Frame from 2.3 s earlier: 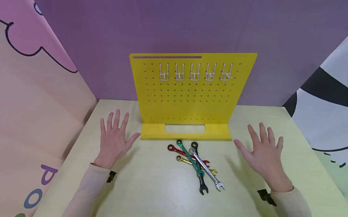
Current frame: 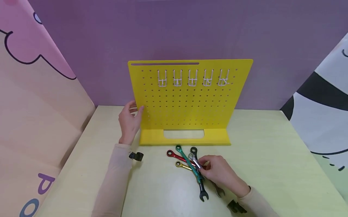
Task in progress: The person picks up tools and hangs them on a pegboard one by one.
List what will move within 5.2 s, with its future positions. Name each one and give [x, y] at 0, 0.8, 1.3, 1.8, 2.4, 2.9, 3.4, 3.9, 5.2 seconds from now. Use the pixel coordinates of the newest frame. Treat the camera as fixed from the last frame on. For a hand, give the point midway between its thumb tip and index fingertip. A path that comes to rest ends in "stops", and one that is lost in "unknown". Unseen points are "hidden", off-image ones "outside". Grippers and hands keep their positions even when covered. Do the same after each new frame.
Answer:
silver combination wrench: [206, 174] [207, 174] [210, 172] [211, 169] [210, 161] [205, 153] [197, 144] [193, 139] [180, 125]
right hand: [203, 166] [206, 166] [208, 164] [208, 160] [210, 152] [207, 143] [201, 136] [197, 131] [186, 117]

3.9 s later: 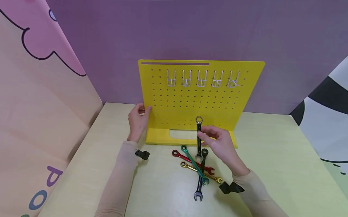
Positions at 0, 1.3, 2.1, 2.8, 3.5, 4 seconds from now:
silver combination wrench: [199, 140] [187, 125] [180, 117] [174, 109] [171, 106] [171, 104]
right hand: [204, 132] [193, 117] [186, 109] [180, 100] [178, 96] [178, 94]

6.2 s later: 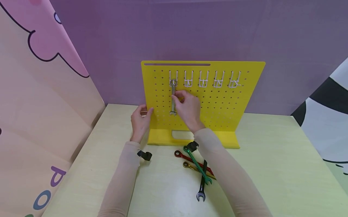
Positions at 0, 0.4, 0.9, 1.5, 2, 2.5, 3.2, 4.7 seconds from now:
right hand: [180, 96] [179, 97] [180, 99] [181, 102] [184, 109] [186, 118] [188, 136] [198, 160]

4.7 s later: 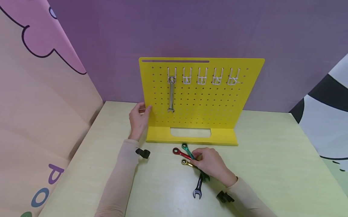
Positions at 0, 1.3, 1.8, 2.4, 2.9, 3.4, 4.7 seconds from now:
green ratchet wrench: [195, 161] [196, 159] [192, 165] [190, 165] [197, 162] [197, 161] [194, 134]
right hand: [196, 158] [198, 154] [195, 158] [194, 161] [198, 159] [198, 157] [196, 129]

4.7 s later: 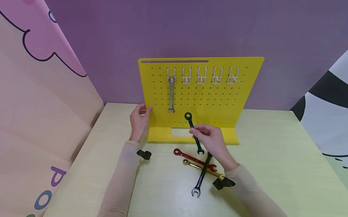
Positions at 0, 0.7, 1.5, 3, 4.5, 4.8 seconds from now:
green ratchet wrench: [195, 134] [192, 115] [192, 107] [190, 102] [189, 100] [188, 99]
right hand: [197, 129] [196, 111] [196, 101] [194, 96] [193, 94] [192, 94]

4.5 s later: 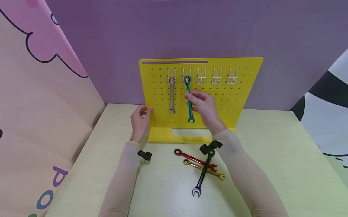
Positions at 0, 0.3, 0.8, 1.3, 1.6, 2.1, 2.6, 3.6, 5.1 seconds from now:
right hand: [193, 94] [193, 94] [192, 94] [191, 96] [190, 98] [191, 100] [191, 103] [191, 108] [204, 145]

